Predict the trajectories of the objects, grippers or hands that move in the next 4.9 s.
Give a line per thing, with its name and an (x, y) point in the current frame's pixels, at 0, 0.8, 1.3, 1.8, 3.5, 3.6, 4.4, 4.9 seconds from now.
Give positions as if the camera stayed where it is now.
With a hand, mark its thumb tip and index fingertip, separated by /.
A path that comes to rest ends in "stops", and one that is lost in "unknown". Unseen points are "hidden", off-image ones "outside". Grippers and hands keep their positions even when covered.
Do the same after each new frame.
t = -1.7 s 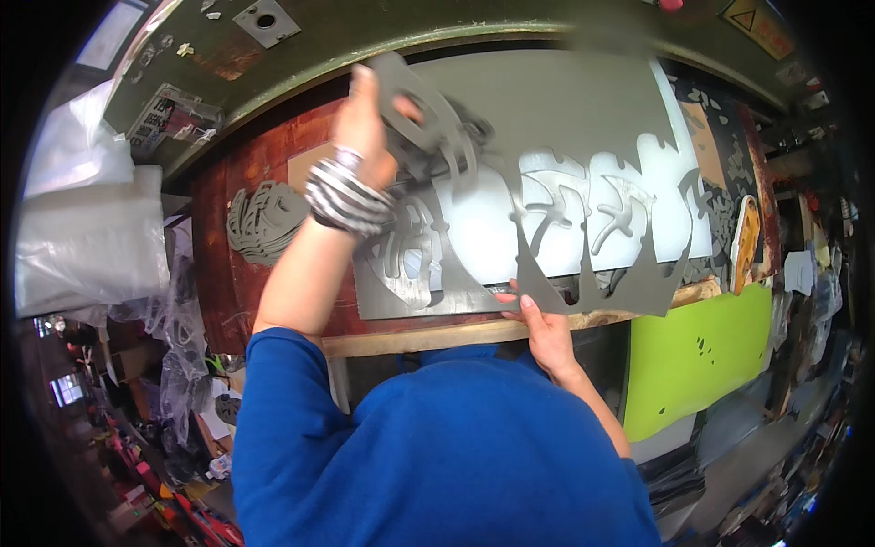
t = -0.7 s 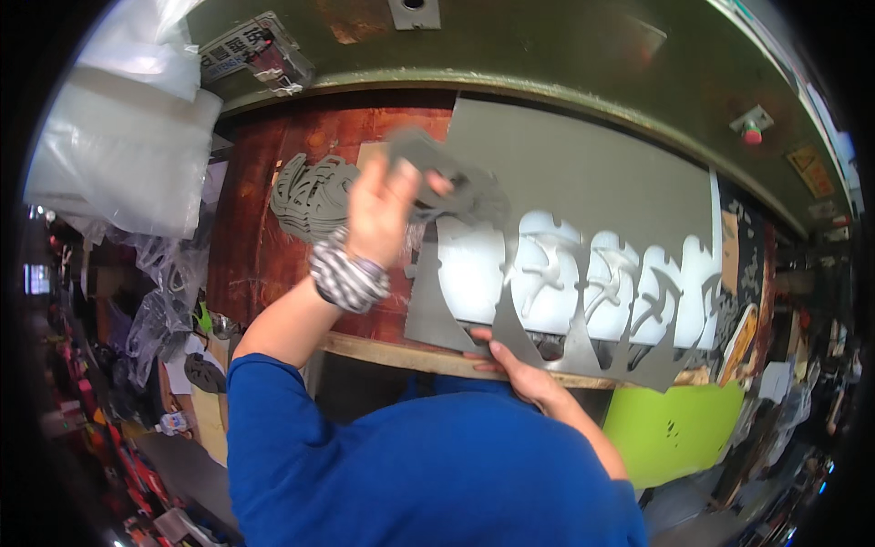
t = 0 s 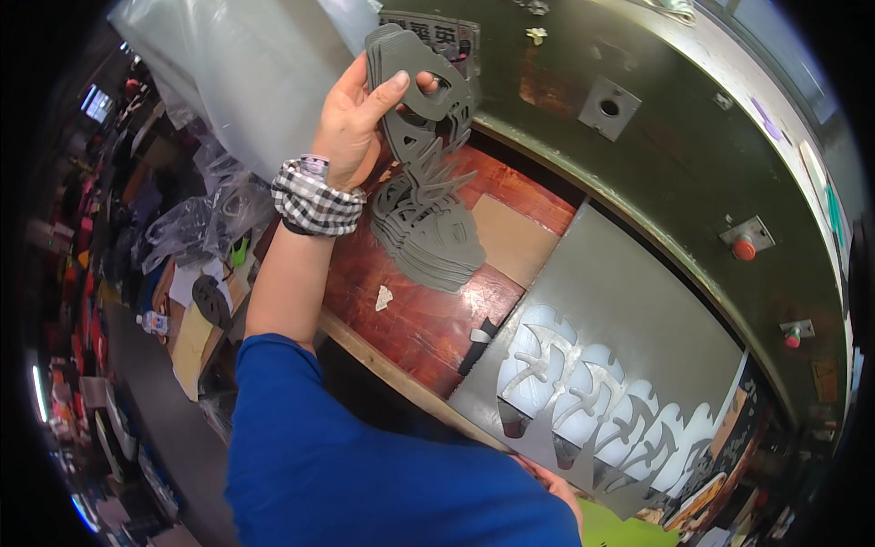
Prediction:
yellow shoe-shaped cutting die: (697, 503) (697, 503) (697, 503) (697, 503) (566, 303) stops
large gray material sheet: (615, 342) (615, 342) (626, 355) (658, 361) (630, 361) (630, 361) (624, 310) (619, 322)
bunch of gray cut shoe uppers: (421, 103) (427, 211) (429, 222) stops
red wooden sliding press table: (410, 315) (410, 315) (410, 315) (410, 315) (410, 315) (410, 315) (479, 206) (459, 210)
left hand: (392, 68)/(414, 54) (477, 254)/(484, 230) (496, 361)/(500, 341) (435, 344)/(429, 327) (517, 338)/(516, 312) (515, 334)/(515, 308) (538, 250)/(524, 259) (529, 253)/(518, 260)
right hand: (522, 485)/(516, 456) (575, 503)/(575, 463) (651, 490)/(658, 489) (630, 518)/(622, 523) (559, 347)/(616, 312) (581, 349)/(637, 318) (761, 357)/(785, 383) (622, 387)/(642, 381)

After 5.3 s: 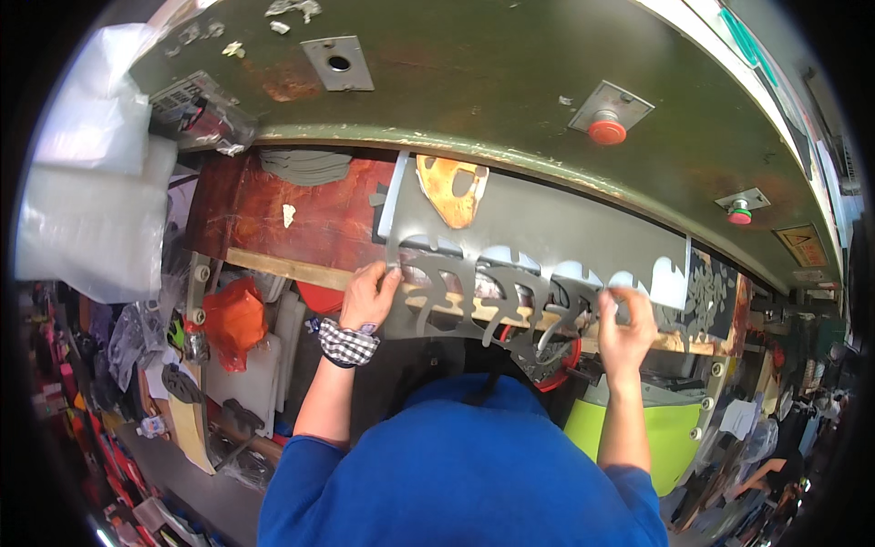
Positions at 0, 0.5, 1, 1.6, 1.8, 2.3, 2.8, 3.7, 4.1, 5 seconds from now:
yellow shoe-shaped cutting die: (451, 185) (447, 239) (515, 253) (583, 284) (559, 261) (516, 222) (529, 193) (529, 193) (512, 226) (561, 286)
large gray material sheet: (533, 239) (525, 300) (525, 300) (525, 300) (525, 300) (525, 300) (559, 220) (544, 229) (534, 278) (534, 278)
red wooden sliding press table: (314, 226) (307, 293) (307, 293) (307, 293) (307, 293) (309, 264) (317, 211) (325, 198) (299, 263) (302, 313)
gray cut shoe upper: hidden hidden (434, 283) (431, 238) (432, 224) (426, 235) stops
left hand: (388, 266)/(385, 265) (398, 290)/(396, 274) (409, 270)/(401, 282) (406, 250)/(398, 261) (406, 241)/(400, 249) (407, 209)/(400, 226) (383, 217)/(377, 227) (386, 223)/(376, 239) (354, 266)/(351, 258) (475, 269)/(462, 272)
right hand: (583, 301)/(602, 293) (433, 304)/(472, 243) (523, 308)/(545, 254) (574, 344)/(612, 304) (541, 331)/(588, 290) (501, 277)/(550, 221) (723, 229)/(746, 244) (608, 294)/(616, 286) (503, 280)/(547, 230) (584, 331)/(583, 285)

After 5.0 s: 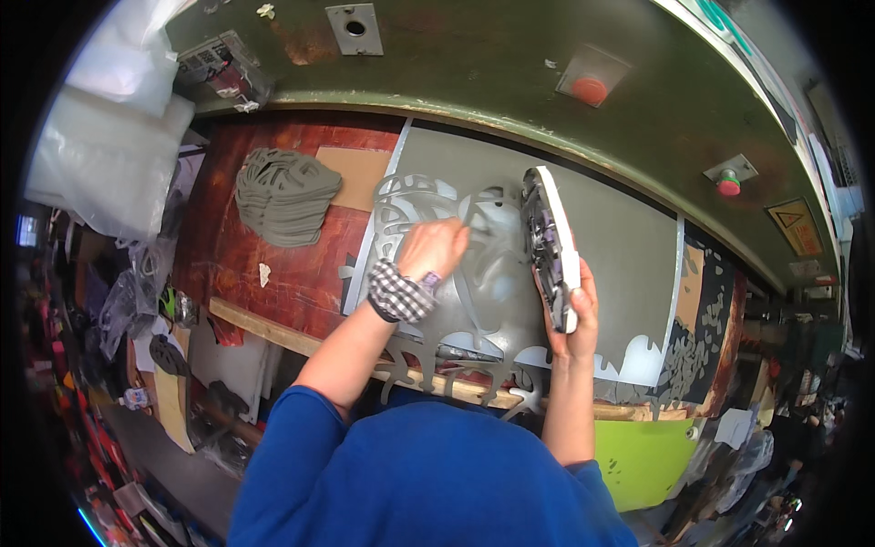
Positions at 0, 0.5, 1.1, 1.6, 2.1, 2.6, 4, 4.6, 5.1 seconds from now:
yellow shoe-shaped cutting die: (551, 246) (671, 371) (674, 380) (599, 242) (558, 223) (567, 191) (550, 223) (539, 278) (573, 283)
red wooden sliding press table: (294, 280) (294, 280) (294, 280) (294, 280) (301, 239) (326, 171) (302, 285) stops
gray cut shoe upper: (492, 260) (459, 256) (460, 242) (467, 234) (446, 242) stops
left hand: (466, 232)/(454, 236) (438, 224)/(416, 233) (583, 318)/(593, 306) (495, 190)/(494, 183) (366, 270)/(356, 256) (376, 189)/(370, 188) (442, 216)/(437, 196) (506, 236)/(501, 238) (567, 263)/(557, 275)
right hand: (575, 291)/(574, 253) (678, 409)/(665, 366) (666, 413)/(668, 384) (574, 296)/(592, 275) (534, 276)/(568, 252) (704, 181)/(741, 212) (518, 281)/(568, 240) (506, 329)/(564, 299) (572, 329)/(603, 297)

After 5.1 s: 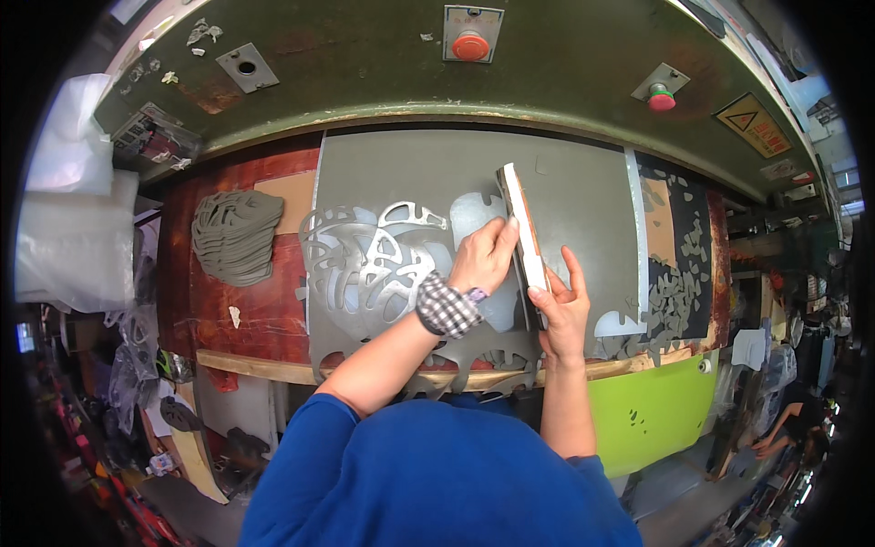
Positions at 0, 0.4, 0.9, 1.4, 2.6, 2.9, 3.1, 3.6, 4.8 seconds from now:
yellow shoe-shaped cutting die: (522, 243) (628, 273) (668, 351) (663, 291) (534, 168) (539, 138) (539, 138) (539, 138) (520, 138)
large gray material sheet: (479, 185) (479, 185) (479, 185) (479, 185) (479, 185) (479, 185) (479, 185) (463, 163) (469, 125)
red wooden sliding press table: (264, 317) (264, 317) (264, 317) (264, 317) (260, 243) (262, 202) (262, 182) (252, 177) (271, 213)
gray cut shoe upper: (506, 253) (475, 259) (469, 270) (415, 284) (362, 138) (362, 138) hidden hidden (365, 175)
left hand: (509, 225)/(506, 240) (437, 232)/(427, 245) (433, 273)/(413, 295) (425, 268)/(408, 280) (302, 261)/(302, 279) (303, 210)/(303, 227) (304, 181)/(303, 200) (291, 185)/(290, 195) (352, 180)/(347, 159)
right hand: (533, 289)/(562, 249) (636, 313)/(639, 288) (677, 382)/(663, 347) (624, 346)/(651, 326) (536, 201)/(580, 168) (637, 108)/(685, 124) (621, 93)/(682, 119) (520, 206)/(532, 196) (513, 201)/(538, 153)

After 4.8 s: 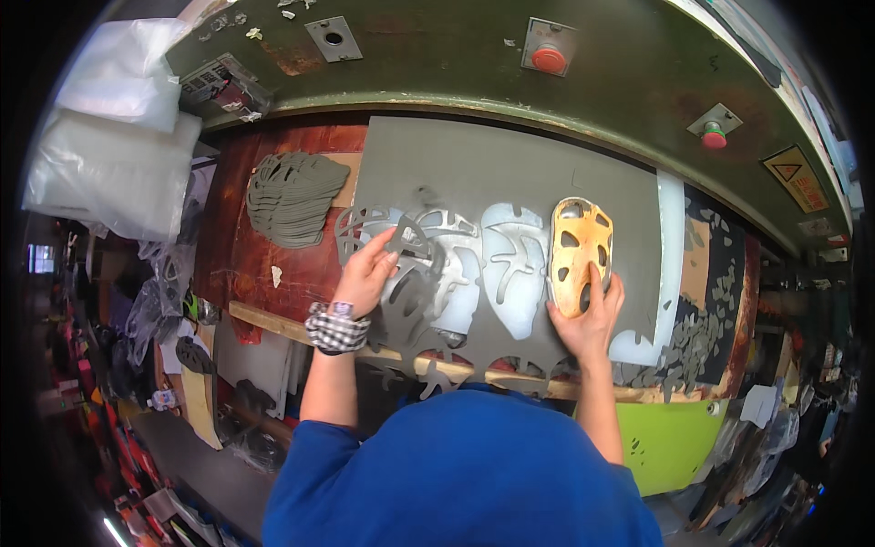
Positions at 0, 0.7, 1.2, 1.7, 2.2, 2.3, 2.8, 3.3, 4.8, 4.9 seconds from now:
yellow shoe-shaped cutting die: (580, 254) (585, 255) (632, 260) (707, 365) (704, 311) (676, 268) (645, 233) (643, 203) (625, 202) (627, 204)
red wooden sliding press table: (301, 278) (301, 278) (301, 278) (301, 278) (301, 278) (301, 278) (309, 247) (320, 177) (327, 150) (362, 143)
gray cut shoe upper: (407, 280) (430, 257) (420, 251) (420, 251) hidden hidden hidden hidden hidden hidden
gray cut shoe upper: hidden hidden (589, 258) (586, 287) (412, 247) (406, 248) (402, 198) stops
left hand: (394, 257)/(393, 228) (425, 244)/(418, 217) (584, 227)/(572, 238) (583, 270)/(568, 283) (386, 249)/(362, 255) (378, 254)/(357, 259) (340, 285)/(324, 269) (347, 218)/(332, 206) (327, 171)/(321, 162) (340, 164)/(335, 153)
right hand: (554, 306)/(594, 265) (558, 305)/(604, 259) (631, 297)/(642, 259) (713, 394)/(707, 360) (669, 342)/(686, 320) (638, 319)/(662, 293) (626, 288)/(677, 269) (705, 196)/(748, 204) (586, 246)/(630, 220) (588, 246)/(633, 222)

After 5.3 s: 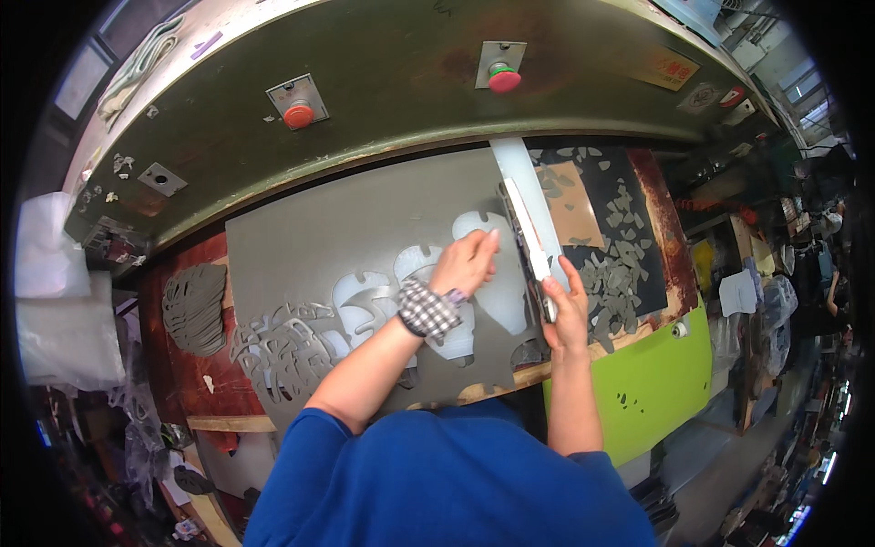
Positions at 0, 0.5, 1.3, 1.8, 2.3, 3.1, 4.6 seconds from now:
yellow shoe-shaped cutting die: (528, 250) (638, 270) (623, 311) stops
large gray material sheet: (383, 253) (383, 253) (383, 253) (383, 253) (383, 253) (368, 260) (329, 288)
gray cut shoe upper: (511, 253) (290, 181) (306, 348) (275, 339) (292, 374) (195, 281) (137, 300)
left hand: (495, 233)/(494, 249) (241, 149)/(262, 164) (285, 371)/(265, 363) (252, 323)/(266, 326) (310, 410)/(326, 405) (145, 292)/(148, 260) (81, 298)/(82, 271)
right hand: (542, 279)/(558, 259) (631, 295)/(656, 293) (417, 390)/(411, 379) (359, 409)/(361, 399) (344, 401)/(358, 383) (339, 400)/(342, 391) (321, 410)/(300, 371)

